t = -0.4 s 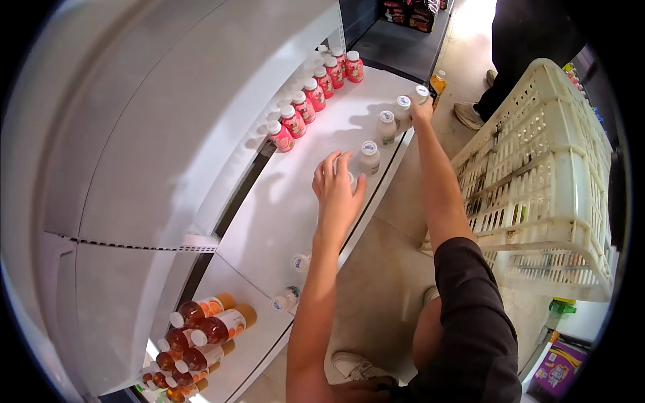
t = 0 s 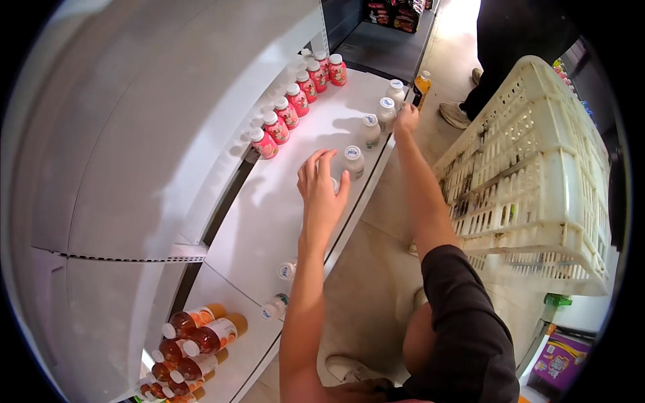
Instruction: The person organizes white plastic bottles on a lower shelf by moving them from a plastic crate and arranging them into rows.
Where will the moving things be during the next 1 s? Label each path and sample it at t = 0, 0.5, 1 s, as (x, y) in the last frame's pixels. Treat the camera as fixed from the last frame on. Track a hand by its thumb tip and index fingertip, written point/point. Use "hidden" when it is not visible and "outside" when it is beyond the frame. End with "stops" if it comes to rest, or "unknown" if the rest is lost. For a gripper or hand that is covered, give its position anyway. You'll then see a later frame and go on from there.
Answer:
left hand: (346, 175)/(336, 153) (344, 163)/(331, 138) (464, 159)/(463, 121)
right hand: (401, 104)/(406, 107) (398, 129)/(393, 134) (367, 211)/(358, 217)

